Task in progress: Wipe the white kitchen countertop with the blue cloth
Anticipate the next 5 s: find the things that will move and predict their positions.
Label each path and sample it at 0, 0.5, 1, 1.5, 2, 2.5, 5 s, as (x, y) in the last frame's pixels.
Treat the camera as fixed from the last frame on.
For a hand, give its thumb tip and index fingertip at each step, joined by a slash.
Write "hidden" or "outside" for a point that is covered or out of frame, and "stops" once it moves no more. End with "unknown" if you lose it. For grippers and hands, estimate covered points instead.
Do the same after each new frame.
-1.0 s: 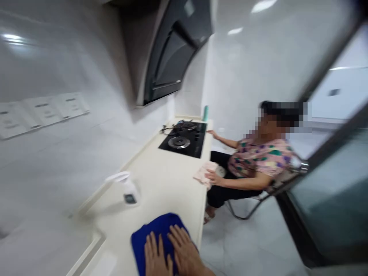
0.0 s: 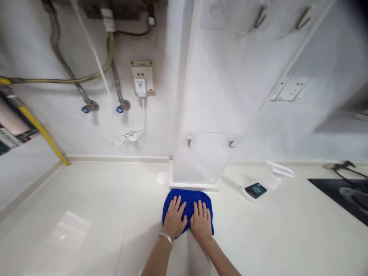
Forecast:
blue cloth: (188, 209) (137, 231) outside outside (211, 270) (226, 246) hidden
left hand: (183, 217)/(187, 203) (132, 243)/(134, 224) outside/(102, 268) outside outside/(216, 263) (224, 258)/(231, 238) unknown
right hand: (193, 216)/(195, 203) (145, 236)/(147, 218) outside/(118, 254) outside/(142, 273) outside/(223, 265) (239, 259)/(239, 239) unknown

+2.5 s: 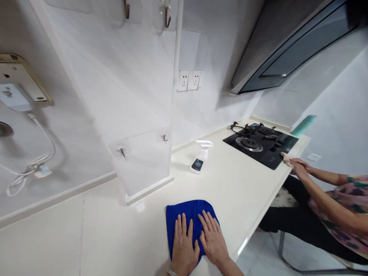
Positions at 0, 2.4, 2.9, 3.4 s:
blue cloth: (192, 228) hidden hidden outside

